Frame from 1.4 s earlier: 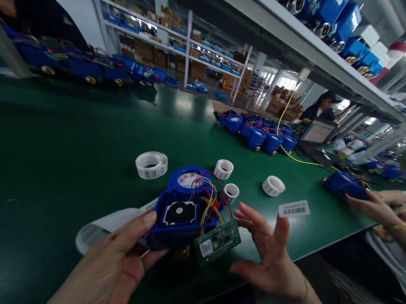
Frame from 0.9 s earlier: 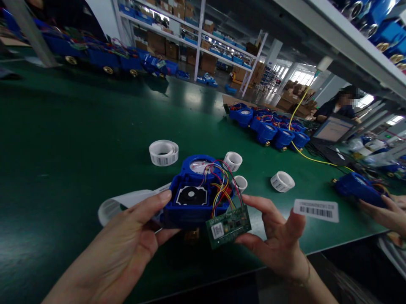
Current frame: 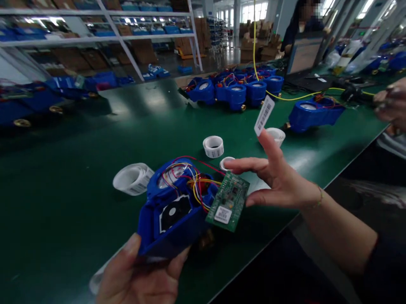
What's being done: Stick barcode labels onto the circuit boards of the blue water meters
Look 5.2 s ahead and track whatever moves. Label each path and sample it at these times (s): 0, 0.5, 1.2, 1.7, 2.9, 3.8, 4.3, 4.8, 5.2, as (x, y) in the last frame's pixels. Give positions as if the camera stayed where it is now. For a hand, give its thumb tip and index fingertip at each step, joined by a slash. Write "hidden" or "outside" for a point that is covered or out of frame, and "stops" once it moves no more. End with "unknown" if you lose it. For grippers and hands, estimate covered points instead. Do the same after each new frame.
blue water meter: (176, 209) (178, 206) (180, 202) (181, 202) (200, 199) (219, 202) (220, 204) (217, 199) (215, 197)
green circuit board: (228, 201) (227, 202) (226, 202) (226, 202) (238, 225) (261, 227) (261, 229) (260, 223) (260, 223)
white barcode label: (264, 116) (241, 303) (235, 242) (233, 243) (264, 166) (276, 165) (274, 165) (272, 162) (270, 160)
large loose roll of barcode labels: (105, 274) (105, 274) (105, 274) (105, 274) (105, 274) (110, 235) (54, 244) (45, 244) (45, 244)
right hand: (247, 211)/(258, 130) outside (244, 242)/(255, 257) (242, 242)/(257, 257) (253, 213)/(266, 177) (247, 231)/(274, 180) (247, 231)/(273, 180) (245, 229)/(272, 176) (244, 230)/(269, 173)

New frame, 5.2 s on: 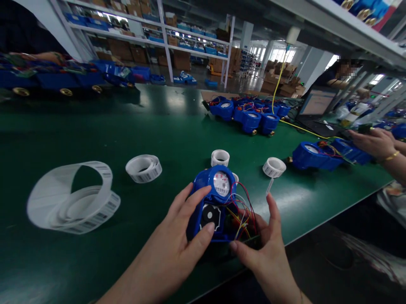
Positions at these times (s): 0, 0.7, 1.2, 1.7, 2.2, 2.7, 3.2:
blue water meter: (213, 205) (196, 199) (199, 198) (196, 190) stops
green circuit board: (247, 241) (228, 237) (232, 236) (228, 239) (225, 242) (226, 209) (223, 205)
white barcode label: (270, 186) (270, 183) (284, 183) (299, 145) (293, 143) (304, 186) (227, 258)
left hand: (208, 224)/(206, 190) (175, 214)/(167, 194) (182, 223)/(217, 210) (198, 249)/(236, 209) (213, 280)/(245, 200) (231, 239)/(227, 183) (223, 222)/(222, 181)
right hand: (232, 242)/(266, 198) (256, 219)/(269, 193) (257, 228)/(281, 196) (251, 220)/(293, 160) (251, 221)/(289, 159) (275, 245)/(305, 206) (238, 248)/(252, 262)

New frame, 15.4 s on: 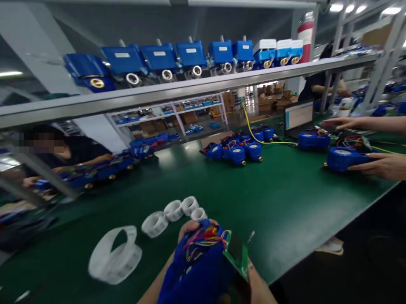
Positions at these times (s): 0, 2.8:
blue water meter: (197, 266) (152, 280)
green circuit board: (237, 258) (213, 279)
left hand: (195, 209)/(200, 208) (158, 268)/(168, 251)
right hand: outside/(224, 241) (216, 237)/(202, 269)

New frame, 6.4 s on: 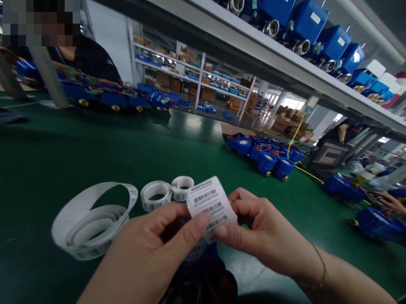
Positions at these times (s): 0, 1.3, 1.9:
small roll of barcode labels: (183, 188) (177, 190) (172, 213)
right hand: (212, 233)/(214, 233) (185, 196)/(185, 195) (177, 236)/(181, 243)

